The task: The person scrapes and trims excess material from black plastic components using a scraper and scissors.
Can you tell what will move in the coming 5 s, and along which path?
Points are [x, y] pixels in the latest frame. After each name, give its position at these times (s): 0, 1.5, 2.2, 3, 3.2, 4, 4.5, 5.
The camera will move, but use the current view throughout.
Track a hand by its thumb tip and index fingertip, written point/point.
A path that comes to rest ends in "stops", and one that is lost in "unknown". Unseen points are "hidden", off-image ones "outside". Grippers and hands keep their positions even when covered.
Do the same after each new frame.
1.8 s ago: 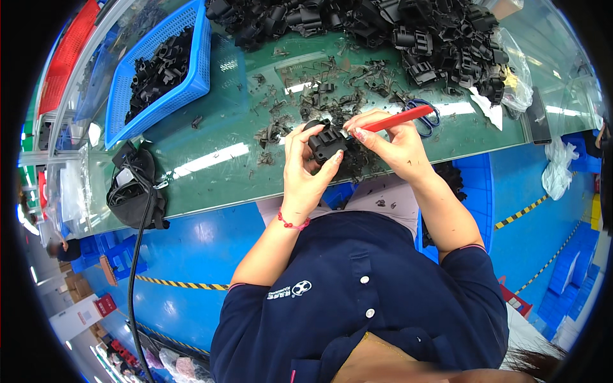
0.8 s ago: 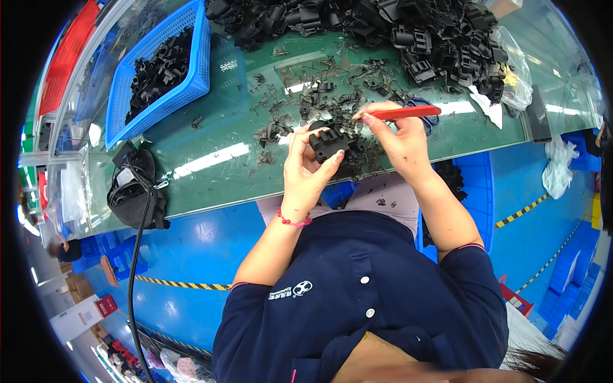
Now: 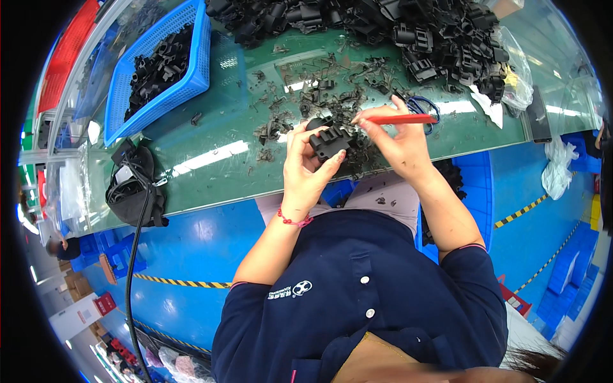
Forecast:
red scraper knife: [398, 120] [404, 113] [370, 119] stops
blue-handled scissors: [421, 108] [421, 108] [421, 108] [402, 120] [380, 145] [382, 142] [376, 148] [379, 141]
left hand: [343, 156]/[325, 127] [337, 154]/[321, 129] [322, 153]/[313, 130] [306, 148]/[310, 110] [308, 142]/[313, 108] [310, 141]/[319, 109] stops
right hand: [361, 128]/[358, 123] [377, 108]/[378, 105] [394, 115]/[383, 98] [408, 131]/[404, 108] [391, 154]/[386, 129] [391, 153]/[389, 134] [390, 155]/[388, 135] [391, 150]/[388, 132]

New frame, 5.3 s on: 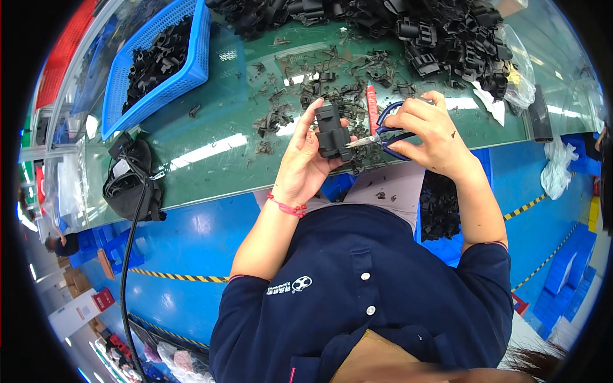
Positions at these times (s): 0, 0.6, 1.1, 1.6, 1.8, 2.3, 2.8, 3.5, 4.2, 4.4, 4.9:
black plastic component: [332, 132] [335, 133] [335, 133] [336, 134] [336, 134] [337, 134] [334, 132] [338, 134] [333, 133] [332, 135] [347, 135]
blue-handled scissors: [382, 137] [383, 139] [381, 140] [384, 137] [382, 139] [390, 126] [385, 138] [388, 138] [438, 106] [433, 109] [382, 125]
right hand: [394, 146]/[392, 125] [392, 148]/[391, 129] [393, 147]/[392, 129] [394, 147]/[392, 126] [394, 149]/[392, 128] [395, 139]/[395, 120] [396, 148]/[394, 127] [394, 148]/[391, 130] [440, 114]/[445, 104] [434, 118]/[437, 109] [373, 136]/[373, 116]

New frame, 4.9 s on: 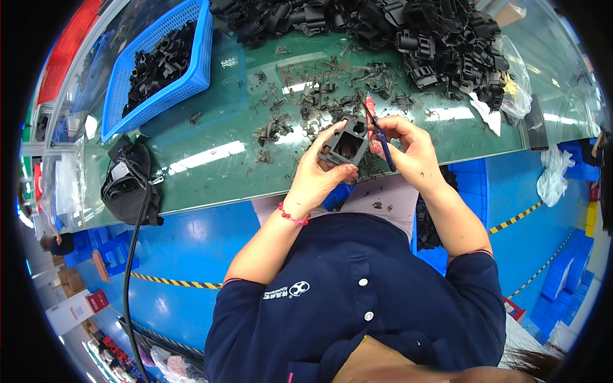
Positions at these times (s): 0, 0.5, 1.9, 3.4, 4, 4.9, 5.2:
black plastic component: [346, 146] [330, 153] [342, 163] [336, 157] [332, 152] [329, 142] [332, 145]
blue-handled scissors: [380, 137] [378, 140] [420, 117] stops
left hand: [356, 167]/[341, 123] [351, 164]/[335, 121] [356, 173]/[345, 140] [345, 163]/[338, 136] [345, 163]/[329, 130] [305, 132]/[328, 134] [304, 134]/[333, 131]
right hand: [371, 147]/[371, 128] [383, 154]/[382, 131] [368, 165]/[369, 148] [365, 134]/[369, 136] [361, 152]/[362, 147] [339, 167]/[340, 157] [354, 153]/[360, 149]

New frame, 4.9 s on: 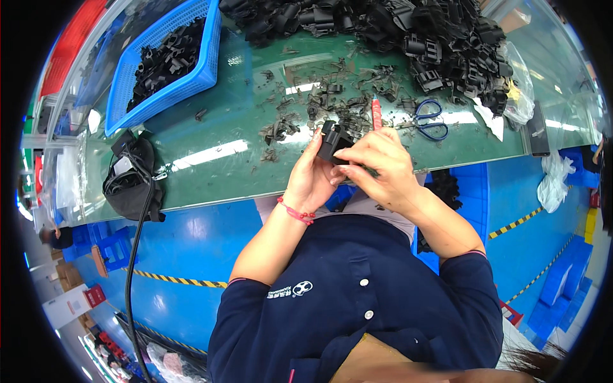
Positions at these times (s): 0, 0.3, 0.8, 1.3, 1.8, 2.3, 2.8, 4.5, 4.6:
left hand: [313, 133]/[334, 135] [311, 134]/[340, 132] [325, 143]/[320, 127] [322, 141]/[322, 131] [311, 135]/[324, 129] [332, 144]/[316, 130] [306, 134]/[326, 131] [322, 139]/[323, 129] [322, 139]/[323, 129]
right hand: [346, 167]/[347, 157] [362, 154]/[367, 151] [359, 155]/[359, 148] [370, 138]/[372, 139] [361, 146]/[362, 145] [357, 155]/[355, 148] [367, 145]/[370, 143] stops

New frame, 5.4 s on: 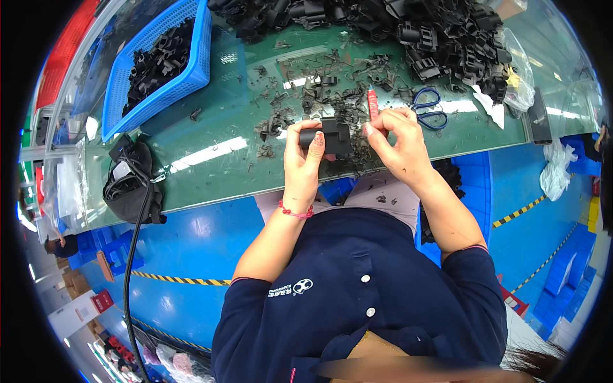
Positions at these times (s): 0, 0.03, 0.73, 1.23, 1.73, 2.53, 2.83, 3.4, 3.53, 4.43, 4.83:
black plastic component: [328, 138] [327, 138] [343, 137] [343, 139] [347, 140] [345, 136] [343, 137] [344, 137] [344, 137] [341, 134] [337, 137]
left hand: [322, 136]/[317, 126] [324, 137]/[318, 125] [322, 150]/[329, 116] [352, 159]/[331, 121] [354, 158]/[336, 124] [355, 158]/[341, 128] [357, 157]/[331, 124] [359, 162]/[333, 126] [359, 161]/[333, 126] [342, 150]/[328, 120] [298, 130]/[333, 121]
right hand: [368, 132]/[372, 134] [365, 135]/[371, 136] [372, 131]/[368, 126] [364, 141]/[364, 135] [376, 124]/[377, 121] [363, 129]/[362, 124] [366, 129]/[365, 125] [359, 134]/[358, 125] [359, 136]/[357, 129] [363, 130]/[364, 127] [368, 128]/[368, 126]

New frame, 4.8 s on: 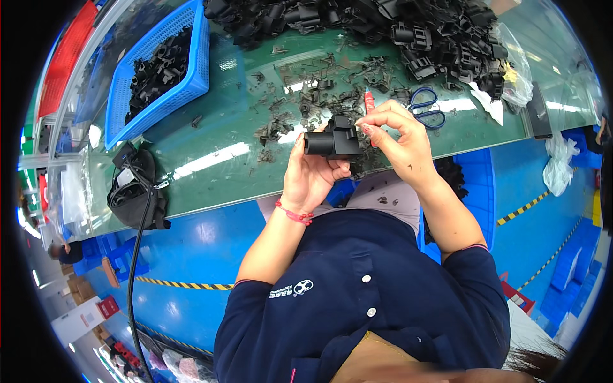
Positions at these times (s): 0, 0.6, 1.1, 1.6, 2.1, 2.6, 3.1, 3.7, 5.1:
black plastic component: [334, 140] [336, 140] [344, 144] [341, 141] [341, 141] [341, 141] [338, 137] [320, 147] [345, 156]
left hand: [296, 134]/[330, 124] [314, 146]/[327, 122] [349, 162]/[333, 128] [344, 159]/[329, 125] [353, 163]/[329, 126] [355, 166]/[330, 132] [339, 157]/[323, 125] [286, 135]/[333, 135] [314, 169]/[328, 134]
right hand: [364, 130]/[364, 128] [357, 144]/[357, 136] [365, 140]/[369, 140] [362, 142]/[361, 137] [369, 137]/[369, 133] [359, 140]/[358, 132] [373, 119]/[370, 115] [365, 144]/[377, 147] [356, 179]/[362, 120]

